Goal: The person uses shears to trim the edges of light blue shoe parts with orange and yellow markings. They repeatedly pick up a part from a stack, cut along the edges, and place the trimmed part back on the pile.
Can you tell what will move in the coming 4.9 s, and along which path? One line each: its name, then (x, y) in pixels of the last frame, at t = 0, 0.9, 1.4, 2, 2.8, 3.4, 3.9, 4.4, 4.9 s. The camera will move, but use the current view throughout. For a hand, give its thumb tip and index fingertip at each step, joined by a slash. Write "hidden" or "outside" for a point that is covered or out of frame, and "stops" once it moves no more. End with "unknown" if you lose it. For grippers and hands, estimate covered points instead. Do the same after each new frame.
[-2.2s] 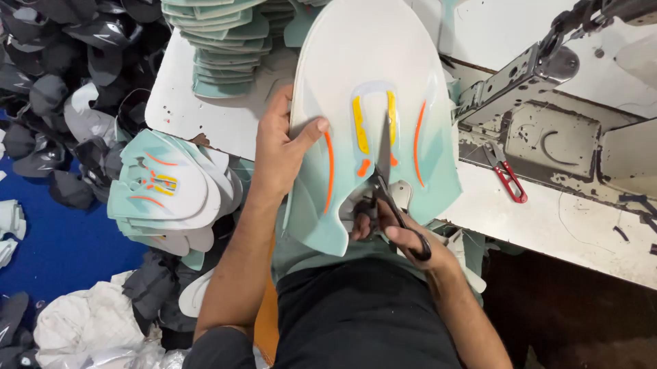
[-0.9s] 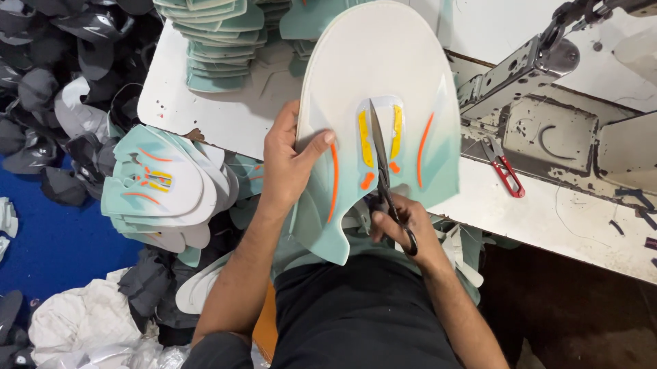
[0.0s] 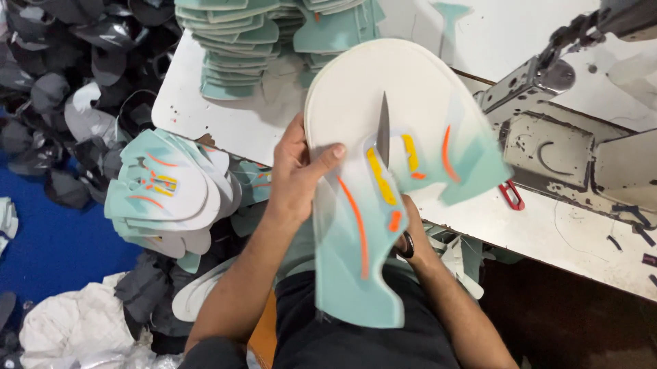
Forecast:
large black-handled shears: (384, 149) (368, 139) (375, 145) (373, 142) (370, 144) (368, 138) (373, 152) (379, 164) (391, 171)
light blue and white shoe upper: (392, 164) (391, 137) (397, 141) (397, 135) (386, 127) (368, 119) (376, 140) (383, 156) (392, 186)
left hand: (344, 148)/(335, 114) (321, 157)/(310, 125) (327, 163)/(315, 130) (333, 163)/(319, 132) (339, 170)/(325, 132) (333, 156)/(324, 132) (336, 152)/(334, 135) (338, 152)/(339, 138) (351, 170)/(354, 161)
right hand: (380, 228)/(375, 194) (367, 216)/(368, 201) (391, 213)/(402, 182) (384, 219)/(385, 199) (356, 218)/(354, 223) (364, 222)/(362, 233) (379, 221)/(388, 195) (402, 221)/(401, 200) (424, 222)/(411, 208)

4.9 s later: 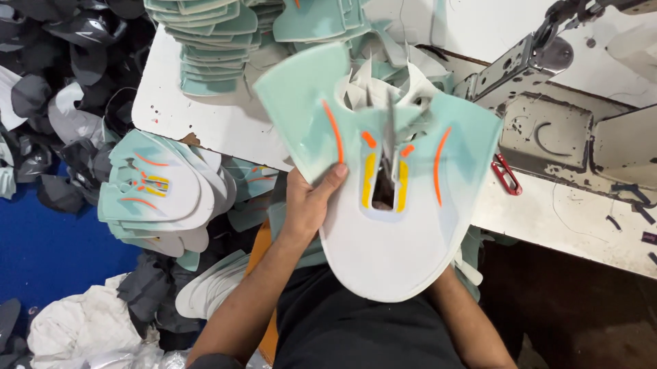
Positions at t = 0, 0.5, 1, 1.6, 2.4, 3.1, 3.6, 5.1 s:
large black-handled shears: (387, 164) (381, 150) (406, 219) (386, 166) (392, 171) (392, 153) (397, 175) (381, 181)
light blue and white shoe upper: (385, 182) (356, 194) (321, 165) (154, 194) stops
light blue and white shoe upper: hidden hidden hidden hidden outside (339, 76) (357, 92) (371, 109)
left hand: (342, 168)/(345, 158) (324, 163)/(329, 147) (267, 162)/(245, 136) (91, 188)/(63, 210) (258, 24)/outside (325, 144)/(317, 117) (331, 148)/(323, 118) (318, 121)/(300, 90)
right hand: (422, 214)/(409, 200) (410, 204)/(413, 183) (392, 209)/(391, 207) (375, 196)/(374, 209) (379, 201)/(379, 214) (378, 222)/(384, 193) (384, 211)/(387, 214) (371, 217)/(377, 225)

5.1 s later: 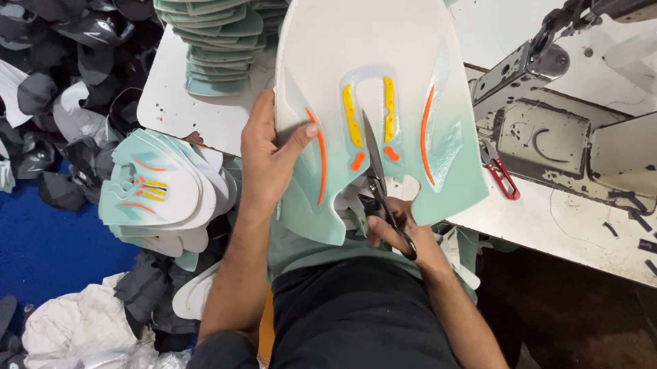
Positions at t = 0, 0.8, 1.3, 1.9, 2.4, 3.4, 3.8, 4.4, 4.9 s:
large black-handled shears: (379, 184) (374, 182) (379, 177) (385, 164) (371, 141) (370, 141) (372, 146) (375, 147) (375, 130)
light blue and white shoe upper: (371, 113) (377, 134) (381, 143) (391, 173) (389, 158) (397, 144) (398, 147) (394, 131) (376, 113)
left hand: (318, 123)/(301, 92) (322, 130)/(311, 104) (327, 144)/(317, 124) (340, 152)/(335, 123) (318, 153)/(311, 125) (319, 156)/(301, 125) (326, 170)/(319, 143) (342, 175)/(331, 139) (344, 165)/(333, 134)
right hand: (368, 220)/(374, 228) (376, 228)/(360, 216) (364, 219)/(364, 222) (365, 223)/(359, 194) (367, 213)/(360, 217) (375, 217)/(383, 197) (363, 215)/(365, 206) stops

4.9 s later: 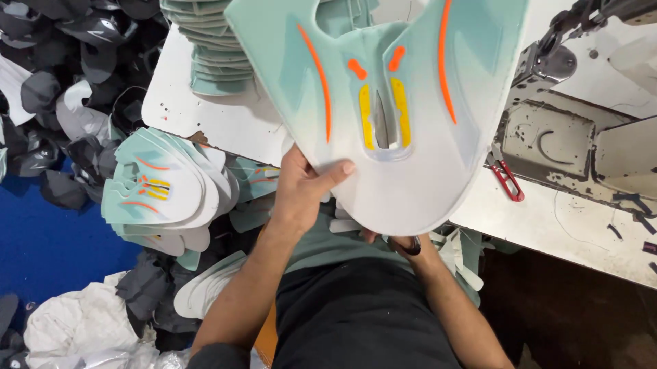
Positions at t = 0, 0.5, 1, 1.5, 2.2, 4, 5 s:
large black-handled shears: (381, 131) (384, 144) (389, 153) (388, 163) (397, 162) (407, 178) (392, 161)
light blue and white shoe upper: (383, 115) (389, 131) (395, 149) (383, 181) (376, 201) (160, 180) (160, 180)
left hand: (350, 166)/(339, 135) (343, 149)/(336, 125) (352, 164)/(349, 139) (340, 172)/(342, 152) (341, 173)/(348, 149) unknown
right hand: (374, 214)/(366, 209) (381, 221)/(387, 195) (389, 214)/(395, 192) (395, 213)/(391, 201) (392, 211)/(398, 187) (392, 205)/(390, 220) (374, 226)/(383, 205)

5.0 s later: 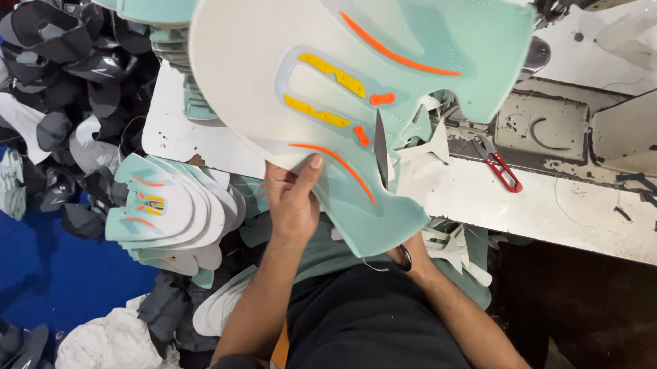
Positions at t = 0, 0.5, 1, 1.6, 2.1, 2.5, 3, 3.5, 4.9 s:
large black-handled shears: (382, 164) (397, 175) (384, 193) (380, 195) (375, 192) (371, 194) (379, 188) (375, 188) (361, 158)
light blue and white shoe upper: (324, 92) (346, 112) (349, 107) (361, 120) (353, 122) (363, 132) (371, 143) (365, 155) (367, 164)
left hand: (318, 162)/(306, 134) (336, 165)/(334, 145) (301, 137)/(285, 107) (313, 142)/(298, 106) (309, 139)/(297, 113) (313, 138)/(299, 115) (323, 152)/(310, 131) (318, 149)/(311, 126) (302, 169)/(285, 141)
right hand: (372, 230)/(379, 209) (382, 217)/(379, 213) (384, 231)/(388, 239) (378, 234)/(378, 234) (374, 228)/(384, 240) (371, 240)/(357, 231) (368, 225)/(367, 230) (368, 222)/(371, 229) (401, 231)/(383, 233)

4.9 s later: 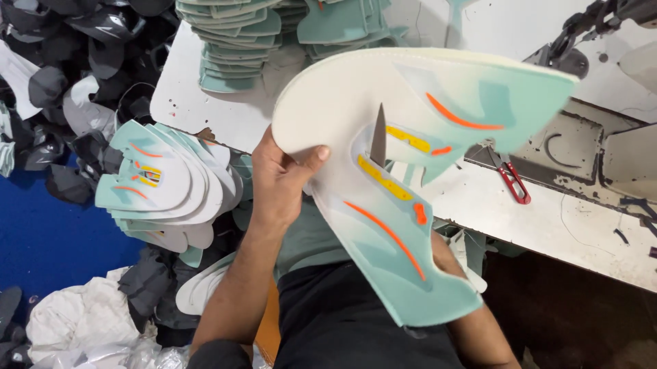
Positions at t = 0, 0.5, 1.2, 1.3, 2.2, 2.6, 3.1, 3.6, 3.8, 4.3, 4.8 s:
large black-handled shears: (378, 152) (376, 141) (379, 156) (380, 153) (389, 148) (394, 160) (397, 161) (402, 162) (395, 156) (393, 158) (380, 178)
light blue and white shoe upper: (395, 157) (402, 145) (404, 150) (404, 140) (393, 137) (404, 154) (405, 176) (390, 188) (375, 191) (379, 193) (52, 104)
left hand: (328, 153)/(314, 122) (325, 152)/(315, 118) (334, 160)/(323, 128) (341, 170)/(330, 138) (351, 151)/(345, 126) (360, 165)/(357, 143) (359, 173)/(364, 158) (350, 173)/(356, 152) (340, 167)/(347, 146) (345, 169)/(348, 151) (30, 150)/outside
right hand: (409, 230)/(390, 229) (357, 212)/(355, 219) (357, 221)/(354, 224) (357, 218)/(354, 224) (379, 224)/(380, 208) (393, 220)/(401, 196) (406, 212)/(412, 190) (420, 208)/(424, 188) (417, 219)/(424, 191) (403, 213)/(405, 193) (374, 208)/(380, 217)

